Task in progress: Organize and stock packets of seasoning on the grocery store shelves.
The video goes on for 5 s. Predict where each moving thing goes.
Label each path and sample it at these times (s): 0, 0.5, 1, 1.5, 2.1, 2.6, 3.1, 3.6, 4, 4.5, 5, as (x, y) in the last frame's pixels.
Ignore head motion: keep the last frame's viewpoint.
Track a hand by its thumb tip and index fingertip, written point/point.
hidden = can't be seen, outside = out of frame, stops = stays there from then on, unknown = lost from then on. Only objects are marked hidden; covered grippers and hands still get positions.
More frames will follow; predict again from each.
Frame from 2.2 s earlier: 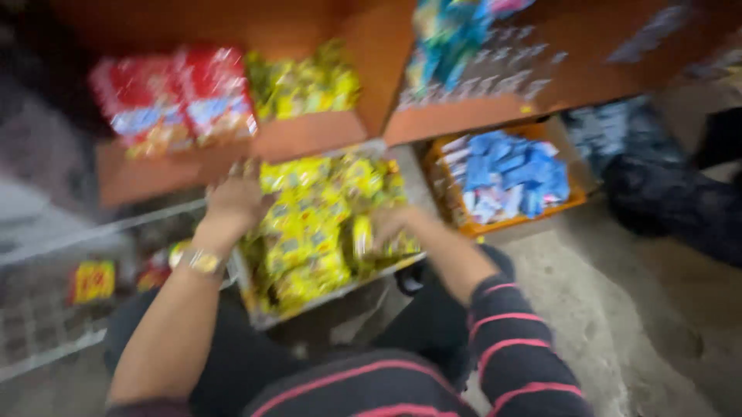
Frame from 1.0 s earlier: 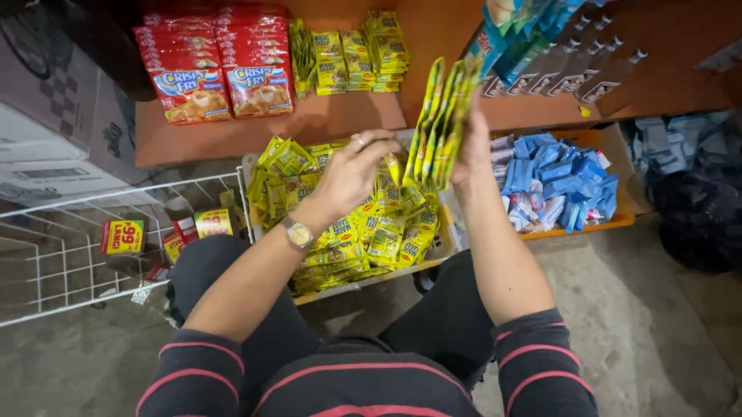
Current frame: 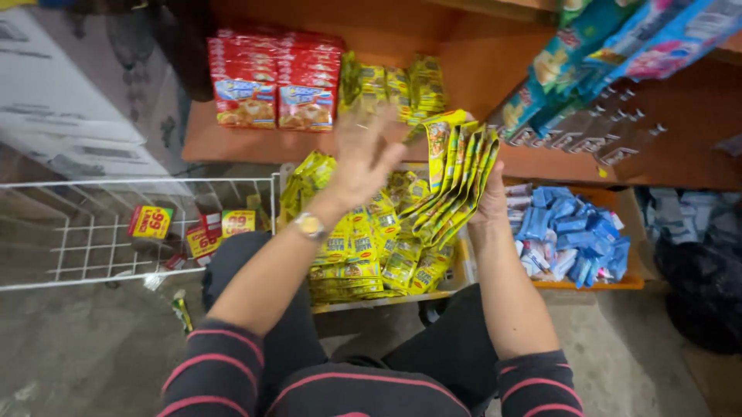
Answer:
yellow Magic Sarap sachet strip: (456, 180) (407, 178) (376, 133) (410, 151) (420, 146) (407, 143) (415, 138) (418, 139) (411, 148) (398, 145) (400, 148)
left hand: (400, 150)/(390, 109) (405, 155)/(400, 145) (366, 107)/(365, 109) (413, 148)/(366, 112) (394, 132)/(379, 105) (363, 103)/(378, 102) (402, 131)/(384, 105) (395, 124)/(379, 107) (405, 142)/(389, 114) (410, 153)/(391, 114) (398, 125)/(379, 120)
right hand: (499, 164)/(463, 122) (432, 133)/(423, 134) (392, 174)/(407, 138) (449, 141)/(406, 137) (478, 140)/(431, 123) (424, 161)/(414, 143) (421, 154)/(419, 134) (420, 159)/(427, 130) (411, 169)/(417, 132) (404, 178)/(422, 124) (419, 161)/(418, 128)

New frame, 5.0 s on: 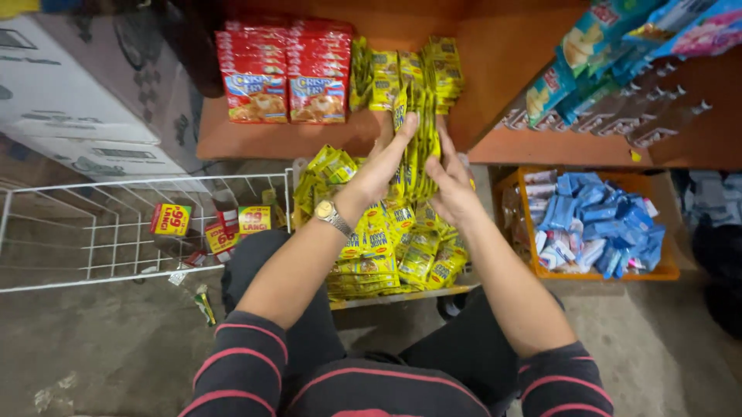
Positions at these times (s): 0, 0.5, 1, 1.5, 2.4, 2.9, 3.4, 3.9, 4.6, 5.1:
yellow Magic Sarap sachet strip: (415, 141) (402, 137) (390, 137) (433, 133) (410, 140) (462, 140) (407, 158) (399, 177) (383, 95) (407, 51)
left hand: (413, 118)/(392, 114) (395, 106)/(397, 105) (406, 131)/(417, 123) (371, 107)/(395, 131) (410, 144)/(390, 129) (371, 109)/(388, 109) (405, 140)/(400, 139) (401, 160)/(377, 163) (380, 92)/(380, 100) (406, 38)/(398, 41)
right hand: (434, 154)/(433, 120) (428, 143)/(418, 132) (417, 146)/(424, 125) (450, 142)/(425, 138) (421, 158)/(423, 142) (464, 141)/(440, 137) (421, 155)/(429, 151) (410, 161)/(419, 158) (500, 157)/(483, 145) (570, 201)/(552, 183)

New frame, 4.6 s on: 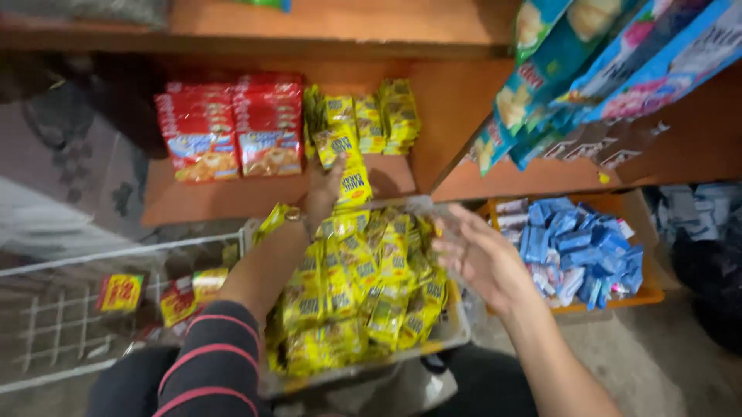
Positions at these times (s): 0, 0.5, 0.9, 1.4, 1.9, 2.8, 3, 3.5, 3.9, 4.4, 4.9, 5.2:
yellow Magic Sarap sachet strip: (344, 168) (370, 113) (375, 118) (375, 126) stops
yellow Magic Sarap sachet strip: hidden hidden hidden hidden hidden (447, 263) (450, 250) (456, 195) (421, 204) (324, 187) (311, 186) (257, 198)
left hand: (346, 156)/(348, 162) (369, 99)/(362, 101) (371, 108)/(366, 114) (367, 124)/(349, 111) (386, 217)/(369, 192) (358, 236)/(339, 204) (359, 243)/(343, 214) (372, 248)/(365, 235) (394, 246)/(389, 219) (285, 175)/(284, 152) (238, 168)/(247, 145) (139, 166)/(146, 137)
right hand: (466, 228)/(448, 212) (544, 262)/(524, 240) (536, 258)/(517, 234) (513, 236)/(497, 218) (481, 208)/(484, 201) (440, 282)/(447, 271) (446, 279)/(449, 268) (457, 231)/(451, 197) (421, 216)/(419, 196) (376, 251)/(380, 209) (394, 243)/(387, 227) (368, 283)/(363, 272)

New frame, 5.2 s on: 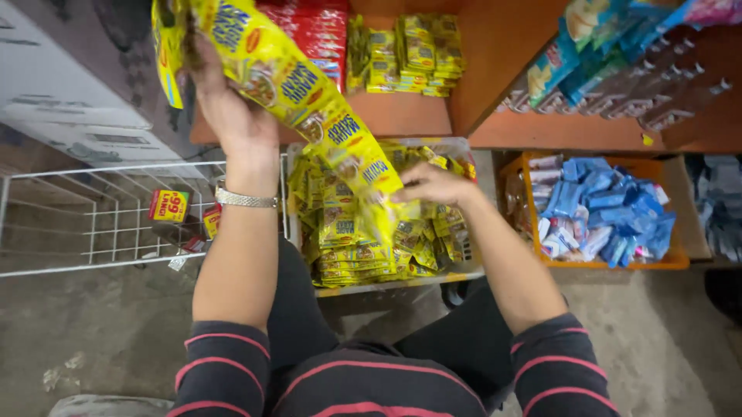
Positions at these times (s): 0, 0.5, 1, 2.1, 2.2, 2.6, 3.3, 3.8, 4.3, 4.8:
yellow Magic Sarap sachet strip: (304, 102) (330, 72) (385, 112) (432, 155) (414, 167) (371, 131) (466, 122) (367, 115) (338, 125) (362, 88)
left hand: (202, 48)/(206, 22) (202, 50)/(206, 21) (324, 97)/(333, 59) (407, 142)/(411, 123) (384, 117)/(385, 108) (306, 74)/(327, 63) (437, 155)/(425, 97) (326, 60)/(335, 58) (247, 45)/(263, 45) (345, 68)/(359, 66)
right hand: (399, 202)/(394, 193) (453, 124)/(445, 114) (420, 148)/(416, 141) (459, 118)/(445, 113) (457, 127)/(449, 124) (416, 205)/(393, 180) (470, 131)/(482, 90) (441, 134)/(421, 123) (398, 177)/(387, 161) (399, 162)/(394, 132)

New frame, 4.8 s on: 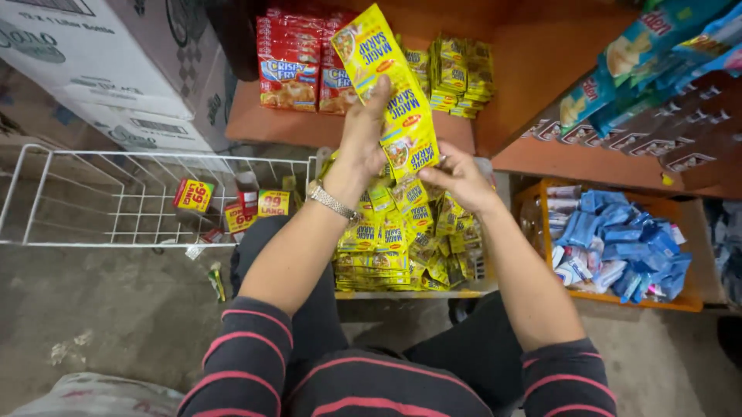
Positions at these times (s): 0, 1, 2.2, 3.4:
yellow Magic Sarap sachet strip: (394, 102) (438, 138) (437, 149) (399, 87)
left hand: (382, 81)/(394, 81) (450, 147)/(459, 136) (431, 144)/(405, 123) (394, 90)/(391, 69)
right hand: (422, 177)/(419, 147) (459, 143)/(468, 117) (453, 150)/(451, 148) (446, 190)/(441, 172)

